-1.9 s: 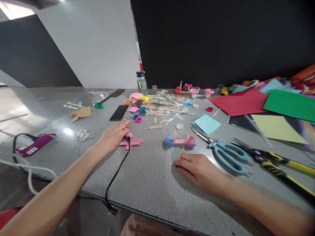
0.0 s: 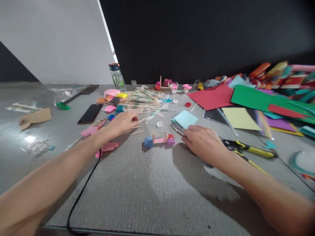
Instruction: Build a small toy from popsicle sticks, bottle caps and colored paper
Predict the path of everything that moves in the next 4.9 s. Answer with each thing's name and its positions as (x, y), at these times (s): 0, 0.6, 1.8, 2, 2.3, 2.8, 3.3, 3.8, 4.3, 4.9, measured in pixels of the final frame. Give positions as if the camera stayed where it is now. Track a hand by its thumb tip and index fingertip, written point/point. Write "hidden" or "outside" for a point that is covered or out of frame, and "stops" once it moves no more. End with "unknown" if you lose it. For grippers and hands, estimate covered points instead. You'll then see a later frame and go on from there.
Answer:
short wooden stick: hidden hidden hidden (154, 126) (150, 126) (154, 129) (153, 131) (153, 131) (153, 133) (153, 134)
left hand: (140, 123)/(137, 124) (149, 122)/(149, 124) (160, 120)/(162, 119) (158, 129)/(159, 127) (156, 130)/(156, 128) (155, 133)/(156, 134) (156, 133)/(155, 137) (157, 134)/(155, 137) (156, 138)/(150, 137) (154, 138)/(150, 143)
right hand: (182, 142)/(185, 143) (205, 136)/(205, 138) (195, 131)/(198, 134) (168, 128)/(170, 136) (154, 127)/(160, 132) (153, 129)/(159, 131) (151, 132)/(157, 133) stops

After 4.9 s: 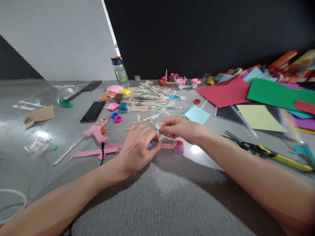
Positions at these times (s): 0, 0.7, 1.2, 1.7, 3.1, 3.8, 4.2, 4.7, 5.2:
light blue paper sheet: (197, 115) (197, 115) (197, 115) (197, 115) (188, 112) (190, 112) (168, 95) (159, 104) (144, 107)
short wooden stick: (159, 135) (159, 134) (159, 130) (145, 116) (147, 117) hidden hidden hidden hidden
left hand: (161, 140)/(156, 144) (161, 138)/(155, 143) (161, 133)/(161, 137) (146, 118)/(147, 117) (148, 118)/(149, 113) (142, 118)/(143, 120) (154, 120)/(151, 113) (144, 118)/(140, 118) (141, 118)/(134, 130)
right hand: (159, 133)/(167, 134) (159, 131)/(166, 133) (162, 120)/(166, 127) (168, 127)/(166, 132) (191, 118)/(194, 113) (203, 105)/(202, 106) (209, 98)/(206, 98) (204, 113)/(204, 113) (217, 140)/(219, 141)

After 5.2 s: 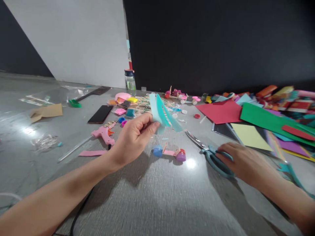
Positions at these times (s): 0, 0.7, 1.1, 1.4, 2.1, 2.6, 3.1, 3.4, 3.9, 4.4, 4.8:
blue-handled scissors: (209, 153) (229, 146) (223, 175) (227, 183) (222, 188) (220, 188) (219, 188) (217, 187) (215, 185) (225, 179) (236, 178)
light blue paper sheet: (163, 115) hidden hidden (171, 172) (170, 179) (168, 180) (166, 180) (167, 178) (167, 179) (174, 171) (187, 161)
left hand: (157, 123)/(150, 133) (160, 143)/(156, 151) (164, 164)/(150, 162) (162, 160)/(147, 162) (168, 166)/(154, 167) (168, 166)/(154, 168) (169, 164)/(154, 166) (170, 161)/(154, 164) (171, 161)/(153, 164) (170, 153)/(160, 159) (172, 147)/(169, 152)
right hand: (216, 151)/(218, 153) (230, 158)/(226, 150) (233, 196)/(222, 168) (239, 200)/(226, 175) (233, 200)/(224, 185) (230, 196)/(222, 186) (225, 191)/(222, 188) (225, 193)/(219, 183) (222, 188)/(218, 184) (232, 190)/(224, 177) (238, 190)/(235, 181)

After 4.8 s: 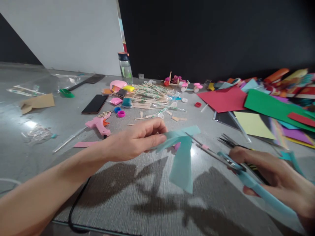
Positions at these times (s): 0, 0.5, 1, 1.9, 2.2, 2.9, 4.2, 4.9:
blue-handled scissors: (235, 167) (225, 164) (219, 163) (232, 152) (229, 149) (224, 144) (219, 138) (219, 138)
light blue paper sheet: (181, 154) (184, 138) (184, 147) (195, 156) (196, 165) (175, 106) (178, 109) (178, 109)
short wooden stick: hidden hidden hidden hidden hidden hidden (184, 154) (179, 164)
small light blue paper strip: hidden hidden hidden hidden (203, 150) (203, 150) (211, 154) (204, 163)
left hand: (168, 137)/(165, 142) (166, 136)/(174, 125) (172, 140)/(177, 120) (175, 155)/(187, 145) (181, 174)/(190, 170) (172, 102)/(176, 101) (191, 158)/(192, 155) (193, 172)/(186, 178)
right hand: (236, 179)/(234, 171) (227, 173)/(226, 165) (220, 170)/(223, 167) (228, 162)/(232, 162) unknown

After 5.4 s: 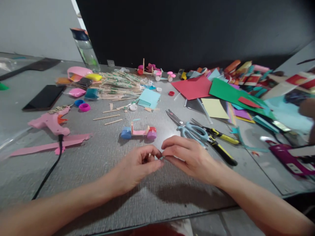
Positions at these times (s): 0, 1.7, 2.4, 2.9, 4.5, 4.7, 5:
blue-handled scissors: (187, 129) (197, 128) (184, 150) (184, 150) hidden (184, 148) (184, 148)
small light blue paper strip: (162, 158) (144, 133) (130, 123) (132, 122) (131, 124) (128, 120) (118, 112)
left hand: (166, 162)/(162, 165) (146, 131)/(136, 140) (138, 124)/(129, 132) (137, 123)/(128, 133) (137, 124)/(134, 136) (135, 122)/(128, 133) (124, 112)/(118, 128)
right hand: (166, 157)/(162, 159) (194, 142)/(191, 135) (186, 161)/(188, 153) (186, 162)/(188, 154) unknown

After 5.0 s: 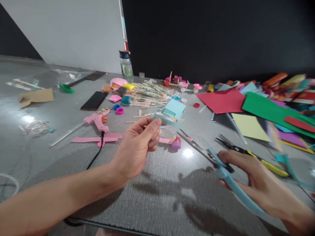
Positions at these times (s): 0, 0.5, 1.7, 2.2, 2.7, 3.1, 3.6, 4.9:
blue-handled scissors: (217, 164) (213, 164) (211, 165) (215, 144) stops
short wooden stick: hidden hidden hidden hidden (174, 162) (178, 166) (182, 160) (182, 160)
small light blue paper strip: (164, 119) (179, 130) (174, 142) (174, 163) hidden hidden hidden hidden
thin light blue paper sliver: hidden hidden hidden (186, 152) (186, 154) (187, 155) (188, 157) (189, 158)
left hand: (166, 119)/(159, 132) (181, 138)/(176, 148) (178, 147)/(179, 154) (171, 167)/(175, 159) (181, 164)/(187, 167) (190, 173)/(179, 166) (183, 164)/(186, 164) (185, 162)/(182, 163)
right hand: (217, 175)/(217, 167) (208, 174)/(213, 170) (211, 174)/(216, 177) (217, 148)/(224, 152) (186, 153)/(185, 156) (191, 154)/(192, 160) (193, 155)/(195, 159) (194, 159)/(194, 162)

